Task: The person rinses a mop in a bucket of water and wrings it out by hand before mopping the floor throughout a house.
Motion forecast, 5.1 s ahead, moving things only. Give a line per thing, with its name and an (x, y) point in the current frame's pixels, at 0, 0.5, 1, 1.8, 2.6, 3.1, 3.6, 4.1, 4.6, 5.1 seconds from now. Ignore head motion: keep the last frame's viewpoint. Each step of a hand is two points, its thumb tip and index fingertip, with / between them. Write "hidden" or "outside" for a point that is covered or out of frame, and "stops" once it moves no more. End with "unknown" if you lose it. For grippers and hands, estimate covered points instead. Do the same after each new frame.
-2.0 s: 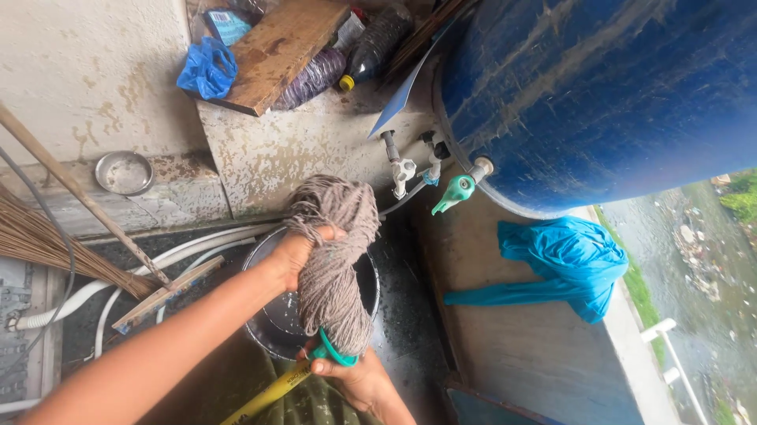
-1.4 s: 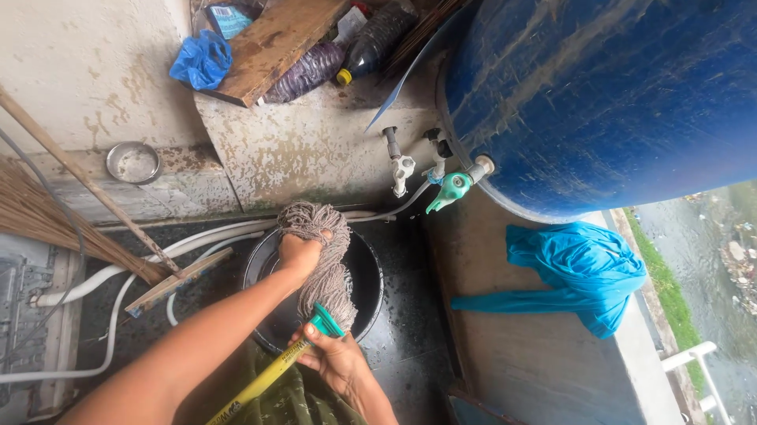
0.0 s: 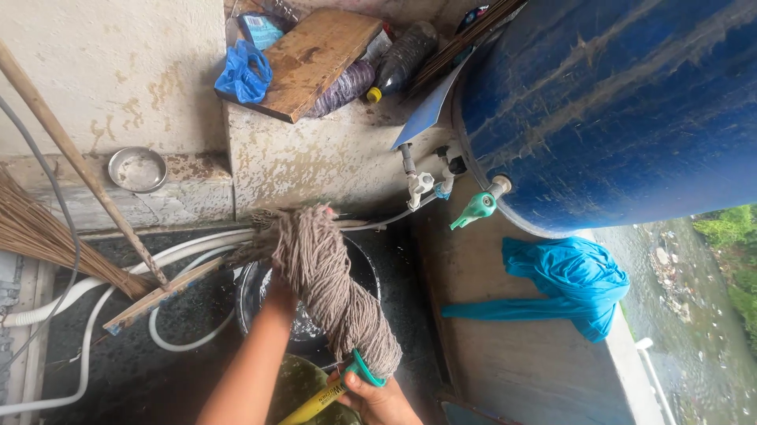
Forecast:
string mop with yellow handle: (363, 369) (355, 375) (353, 419) (342, 379) (359, 367) (368, 371) (358, 376) (362, 370) (364, 378) (353, 377)
left hand: (318, 236)/(332, 216) (315, 227)/(324, 214) (398, 242)/(383, 234) (366, 252)/(352, 245) (274, 282)/(282, 279) (289, 238)/(318, 213) (398, 204)/(381, 189) (420, 239)/(411, 234) (399, 254)/(393, 251) (352, 245)/(342, 249)
right hand: (350, 373)/(349, 354) (346, 386)/(339, 363) outside/(339, 389) (334, 388)/(346, 350) (347, 365)/(349, 351) (354, 374)/(353, 351) (339, 396)/(331, 353) (347, 388)/(347, 342) (345, 389)/(347, 354) (349, 379)/(342, 365)

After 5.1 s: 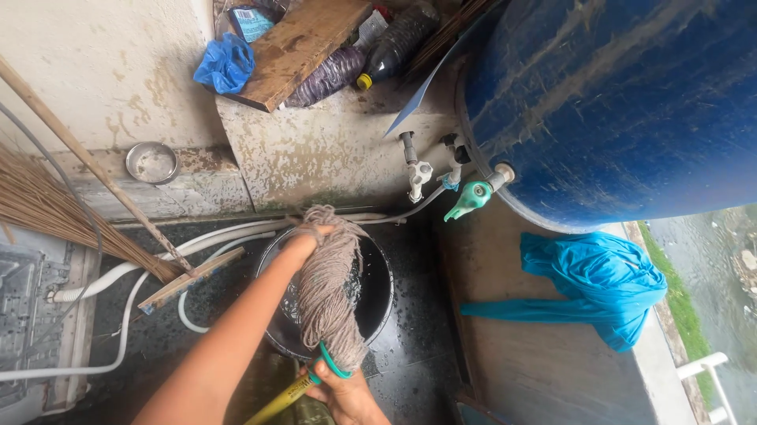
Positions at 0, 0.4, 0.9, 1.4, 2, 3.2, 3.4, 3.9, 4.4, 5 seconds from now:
string mop with yellow handle: (330, 362) (340, 359) (339, 355) (320, 367) (340, 367) (360, 395) (368, 388) (381, 342) (334, 356) outside
left hand: (339, 232)/(332, 236) (289, 269)/(301, 257) (285, 218)/(312, 204) (341, 211)/(313, 199) (368, 248)/(329, 238) (379, 277)/(361, 270) (360, 282)/(344, 280) (313, 404)/(293, 386) outside outside
right hand: (319, 363)/(320, 349) (330, 356)/(330, 348) (337, 360)/(333, 353) (296, 381)/(303, 345) (323, 383)/(330, 354) (349, 410)/(348, 391) (355, 406)/(356, 387) (365, 332)/(366, 330) (328, 326)/(326, 330) (250, 370)/(255, 383)

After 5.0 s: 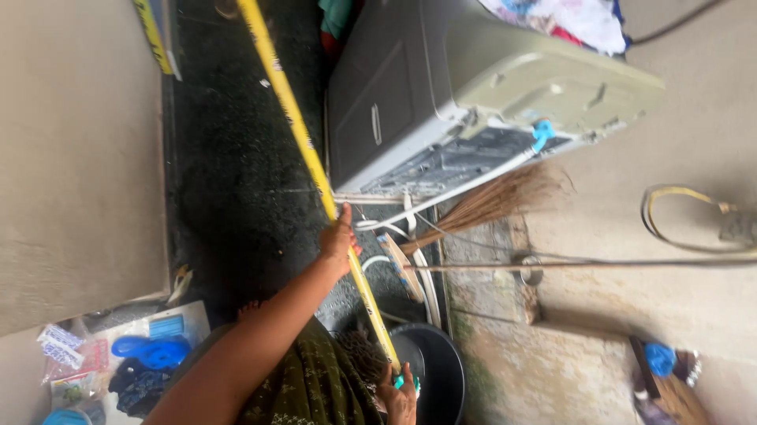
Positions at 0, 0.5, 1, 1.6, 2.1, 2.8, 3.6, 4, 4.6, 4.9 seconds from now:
string mop with yellow handle: (403, 381) (378, 312) (345, 200) (269, 57) outside outside outside outside outside outside
left hand: (347, 202)/(349, 229) (337, 153)/(338, 181) (346, 83)/(343, 108) (358, 35)/(352, 41) outside outside outside outside outside outside
right hand: (409, 361)/(393, 363) (387, 301)/(375, 301) (361, 211)/(356, 215) outside outside outside outside outside outside outside

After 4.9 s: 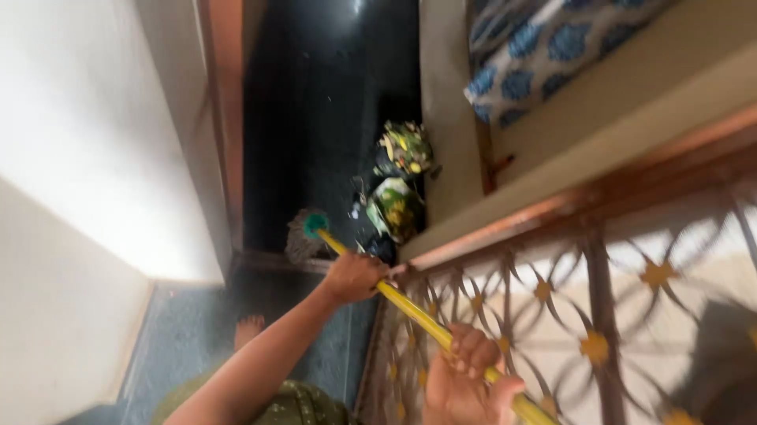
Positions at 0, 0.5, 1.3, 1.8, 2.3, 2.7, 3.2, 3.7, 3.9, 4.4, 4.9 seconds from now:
string mop with yellow handle: (316, 226) (305, 184) (387, 174) (300, 118) (268, 77) (320, 45) (373, 52) outside outside (400, 33) outside
left hand: (390, 288)/(378, 279) (359, 263)/(360, 231) (431, 238)/(427, 236) (369, 171)/(361, 173) (327, 118)/(316, 120) (372, 89)/(369, 92) (415, 102)/(410, 101) (336, 58)/(337, 63) (376, 23)/(373, 32) (447, 33)/(442, 34) outside
right hand: (527, 389)/(474, 384) (375, 243)/(377, 234) (466, 217)/(458, 222) (391, 147)/(384, 150) (339, 74)/(338, 79) (402, 43)/(397, 44) (434, 72)/(434, 74) (372, 2)/(370, 1) outside (457, 82)/(456, 83) (477, 17)/(474, 20)

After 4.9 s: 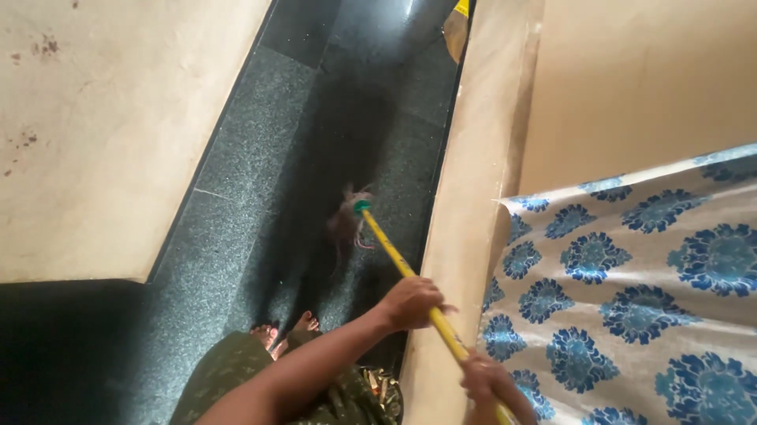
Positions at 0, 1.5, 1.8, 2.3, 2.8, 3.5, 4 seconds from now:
string mop with yellow handle: (362, 208) (394, 221) (337, 163) (326, 93) (427, 147) outside (453, 27)
left hand: (449, 317)/(429, 314) (410, 327)/(416, 320) (370, 249)/(372, 250) (376, 163)/(369, 164) (454, 221)/(458, 217) (363, 75)/(355, 74) (474, 104)/(467, 99)
right hand: (478, 379)/(472, 383) (431, 349)/(430, 343) (376, 258)/(376, 257) (405, 153)/(409, 148) unknown

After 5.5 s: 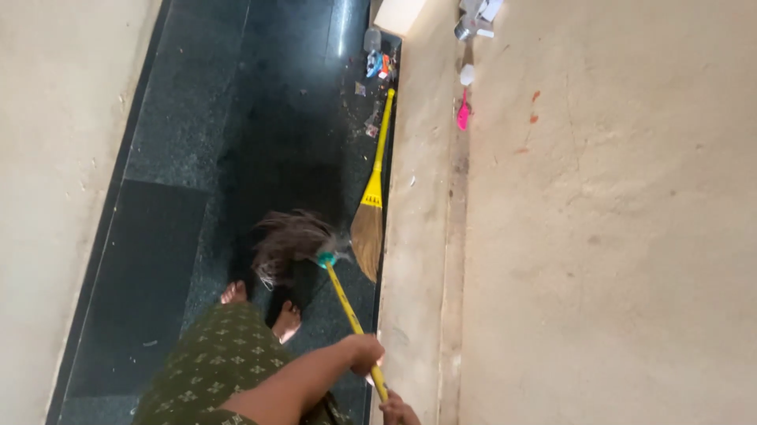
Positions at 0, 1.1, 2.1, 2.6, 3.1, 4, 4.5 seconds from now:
string mop with yellow handle: (326, 260) (215, 80) outside outside outside outside outside
left hand: (364, 370)/(363, 364) (322, 153)/(312, 155) (230, 50)/(215, 56) (351, 23)/(339, 30) outside outside outside
right hand: (385, 398)/(387, 403) (325, 138)/(325, 132) outside outside outside outside outside

